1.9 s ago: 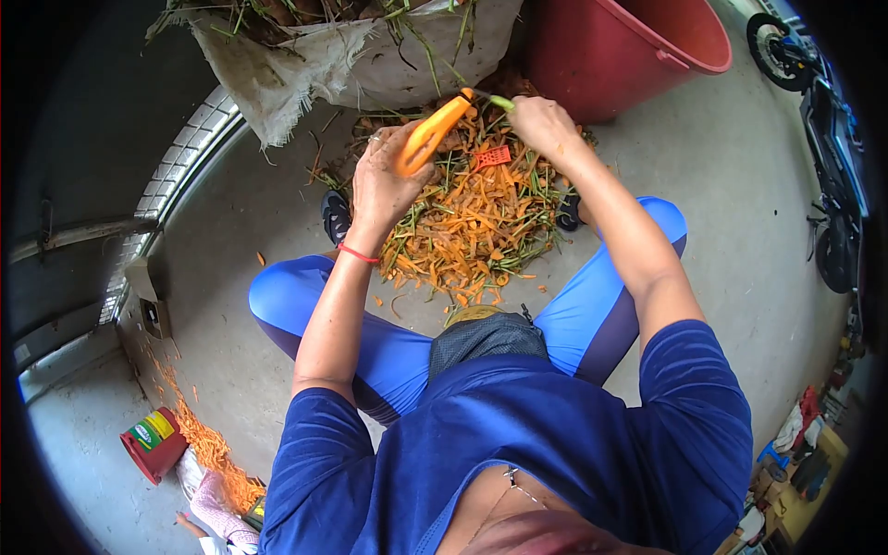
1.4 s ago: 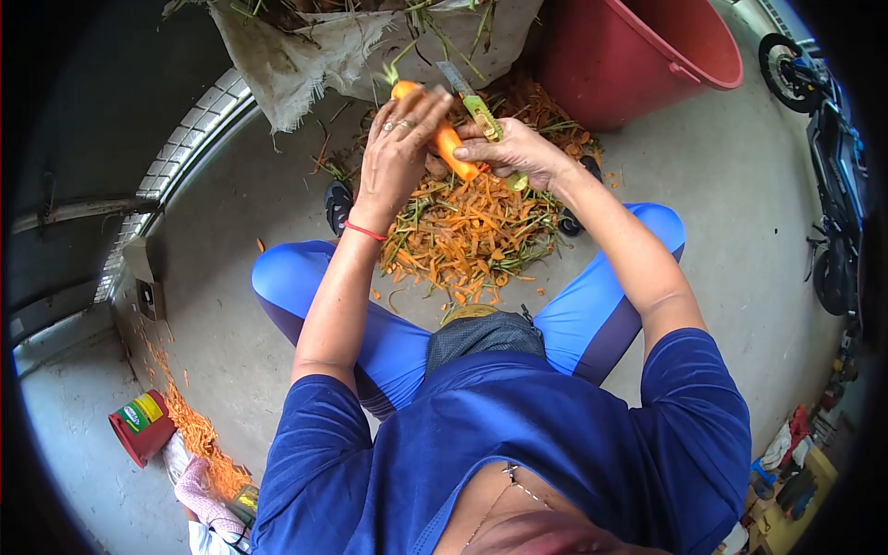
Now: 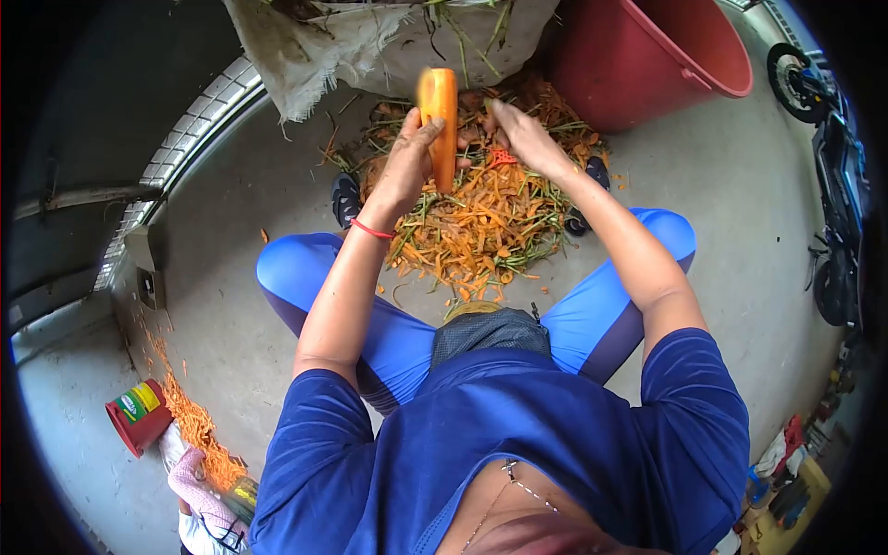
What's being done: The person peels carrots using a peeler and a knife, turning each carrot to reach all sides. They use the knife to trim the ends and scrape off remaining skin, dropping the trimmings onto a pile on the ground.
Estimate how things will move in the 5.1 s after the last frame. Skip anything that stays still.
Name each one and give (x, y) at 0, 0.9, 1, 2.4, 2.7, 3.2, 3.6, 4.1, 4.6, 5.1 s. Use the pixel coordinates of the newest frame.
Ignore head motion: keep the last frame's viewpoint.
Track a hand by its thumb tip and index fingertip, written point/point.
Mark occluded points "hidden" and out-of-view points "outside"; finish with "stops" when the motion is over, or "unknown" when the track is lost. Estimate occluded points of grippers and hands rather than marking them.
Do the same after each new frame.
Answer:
thick peeled carrot with a split: (440, 125) (440, 133) (441, 135) (472, 135) (426, 103) (426, 101) (451, 112) (517, 89) hidden hidden
green-handled knife: (491, 111) (489, 113) (494, 106) (521, 90) (468, 103) (457, 121) (509, 76) (562, 74) (593, 74) (616, 74)
left hand: (451, 124)/(449, 105) (415, 105)/(456, 120) (418, 107)/(460, 123) (440, 110)/(479, 120) (402, 98)/(434, 100) (398, 101)/(430, 103) (423, 111)/(457, 117) (520, 117)/(507, 89) (451, 130)/(459, 137) (452, 169)/(439, 172)
right hand: (492, 111)/(485, 120) (482, 119)/(473, 102) (483, 113)/(475, 97) (516, 105)/(505, 77) (478, 111)/(481, 90) (464, 132)/(459, 118) (505, 82)/(502, 74) (530, 88)/(527, 95) (722, 9)/(746, 12) (595, 62)/(600, 67)

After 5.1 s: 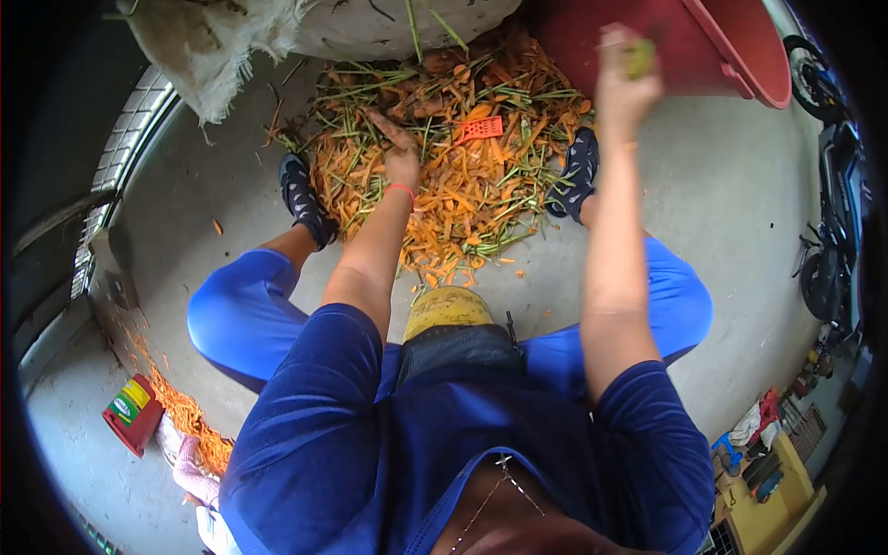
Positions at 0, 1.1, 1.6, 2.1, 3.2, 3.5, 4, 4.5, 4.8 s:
green-handled knife: (638, 58) (669, 55) (609, 39) (587, 46) (596, 39) (610, 37) (627, 42) (579, 41) (551, 52)
orange plastic peeler: (479, 129) (590, 66) (507, 74) (472, 60) (479, 42) (503, 13) (533, 12) (456, 96) (440, 138)
slender tapered carrot: (390, 129) (393, 111) (417, 109) (418, 109) (466, 104) (463, 95) (473, 93) (425, 75) (400, 66)
left hand: (411, 148)/(398, 150) (398, 182)/(387, 141) (421, 179)/(396, 113) (401, 182)/(412, 143) (413, 162)/(392, 127) (408, 152)/(419, 151) (405, 161)/(450, 141) (357, 142)/(377, 128) (350, 147)/(370, 138)
right hand: (611, 37)/(615, 43) (623, 54)/(611, 42) (545, 45)/(516, 19) (539, 43)/(512, 28) (532, 32)/(517, 25) (553, 18)/(538, 15) (576, 21)/(555, 10) (512, 60)/(506, 55) (461, 96)/(480, 94)

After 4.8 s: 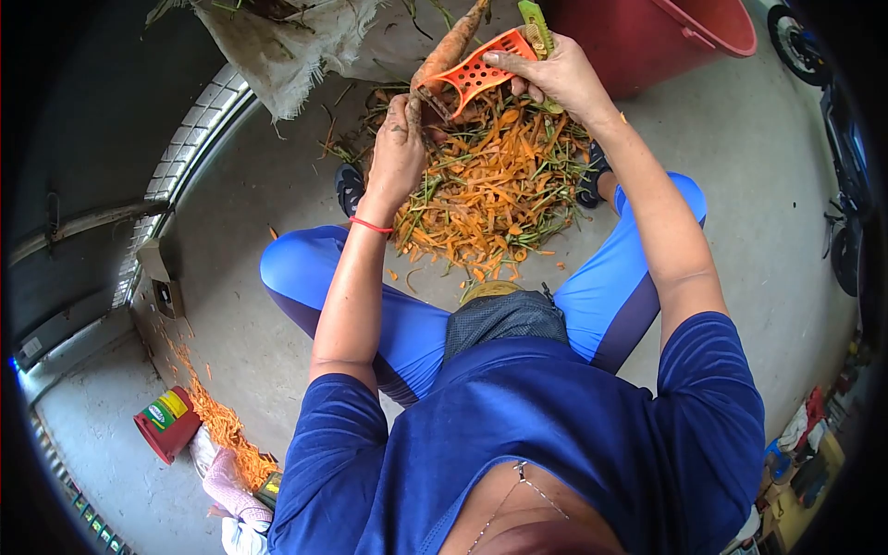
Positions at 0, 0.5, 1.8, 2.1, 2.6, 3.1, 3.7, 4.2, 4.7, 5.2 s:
green-handled knife: (536, 28) (532, 28) (536, 26) (612, 23) (509, 28) (617, 17) (570, 11) (543, 24) (629, 21) (564, 19)
orange plastic peeler: (480, 71) (472, 72) (470, 66) (565, 36) (446, 70) (561, 25) (501, 31) (478, 61) (574, 13) (496, 29)
slender tapered carrot: (448, 51) (468, 69) (467, 65) (438, 68) (441, 62) (452, 69) (411, 64) (459, 68) (444, 64) (475, 78)
left hand: (419, 101)/(430, 103) (427, 109)/(433, 107) (409, 104)/(419, 90) (369, 110)/(386, 88) (383, 102)/(399, 89) (375, 114)/(397, 95) (365, 104)/(380, 98) (392, 103)/(408, 104) (375, 108)/(390, 115) (446, 121)/(451, 126)
right hand: (489, 58)/(501, 61) (484, 64)/(494, 66) (487, 55)/(496, 63) (571, 29)/(578, 34) (460, 60)/(468, 64) (574, 21)/(581, 27) (515, 27)/(520, 33) (499, 47)/(511, 55) (591, 20)/(584, 19) (528, 23)/(518, 20)

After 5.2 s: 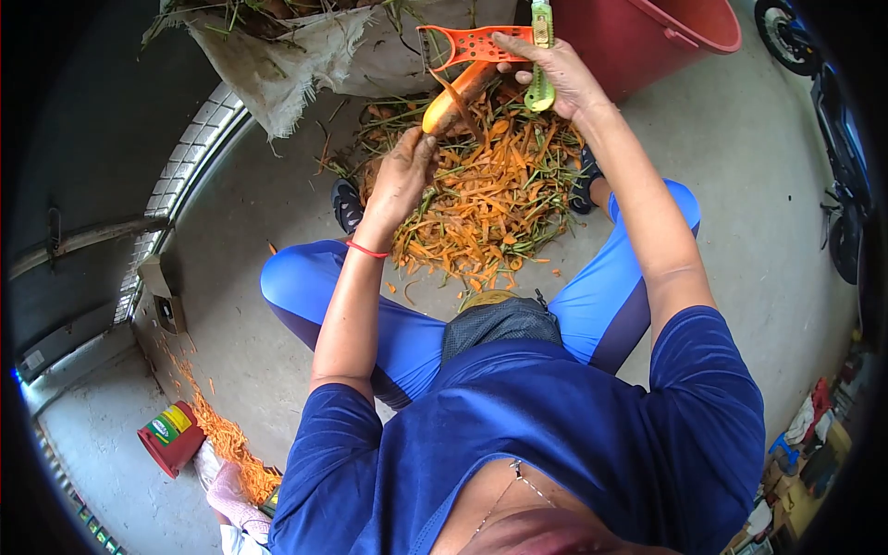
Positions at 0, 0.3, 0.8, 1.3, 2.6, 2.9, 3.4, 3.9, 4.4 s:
green-handled knife: (542, 31) (586, 26) (507, 53) (519, 55) (519, 38) (499, 53) (536, 58) (552, 31) (512, 51)
orange plastic peeler: (477, 44) (527, 38) (458, 88) (500, 86) (468, 74) (450, 93) (487, 95) (492, 53) (460, 92)
slender tapered carrot: (459, 94) (380, 72) (443, 68) (404, 70) (423, 80) (439, 82) (470, 103) (411, 84) (445, 99)
left hand: (433, 138)/(438, 141) (387, 124)/(395, 130) (409, 122)/(407, 125) (383, 117)/(393, 124) (395, 126)/(391, 125) (406, 132)/(400, 113) (425, 134)/(426, 119) (373, 122)/(382, 108) (401, 130)/(411, 115)
right hand: (507, 37)/(499, 34) (544, 36)/(543, 26) (471, 77)/(474, 70) (501, 77)/(504, 59) (479, 61)/(489, 68) (461, 79)/(471, 83) (506, 79)/(514, 87) (505, 50)/(517, 58) (473, 79)/(486, 85)

